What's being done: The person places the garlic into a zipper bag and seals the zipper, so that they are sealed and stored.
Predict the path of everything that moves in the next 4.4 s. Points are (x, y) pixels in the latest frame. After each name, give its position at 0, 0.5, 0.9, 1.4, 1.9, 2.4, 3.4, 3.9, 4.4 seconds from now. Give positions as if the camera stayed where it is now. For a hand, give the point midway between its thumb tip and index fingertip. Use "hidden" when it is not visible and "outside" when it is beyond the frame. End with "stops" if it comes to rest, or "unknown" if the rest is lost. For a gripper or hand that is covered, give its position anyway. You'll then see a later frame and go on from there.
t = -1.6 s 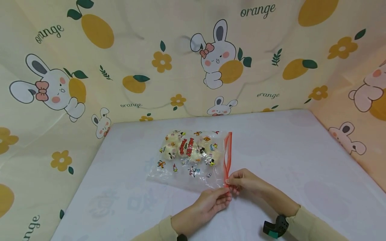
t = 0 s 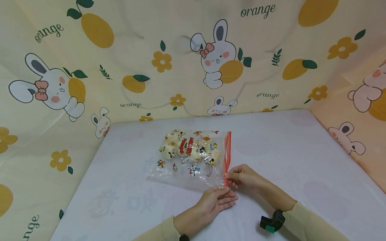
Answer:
right hand: (230, 179) (229, 175) (229, 173) (229, 170) (229, 167) (228, 165) (229, 160) (229, 157) (229, 155)

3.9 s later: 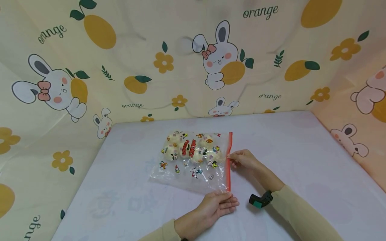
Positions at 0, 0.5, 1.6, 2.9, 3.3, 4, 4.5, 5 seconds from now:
clear cartoon-printed zipper bag of garlic with a red zipper: (194, 159) (194, 159) (192, 154) (194, 147) (202, 145) (202, 148) (205, 150) (207, 150)
left hand: (237, 193) (237, 193) (231, 179) (218, 181) (199, 175) (191, 183) (188, 184) (187, 181)
right hand: (231, 158) (230, 156) (228, 149) (231, 149) (232, 159) (228, 166) (229, 172) (231, 172)

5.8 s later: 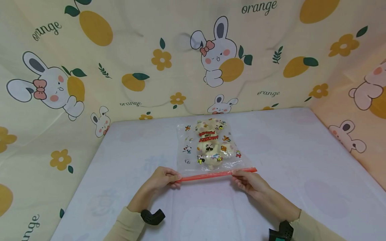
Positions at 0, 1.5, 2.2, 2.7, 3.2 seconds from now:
right hand: (236, 171) (242, 170) stops

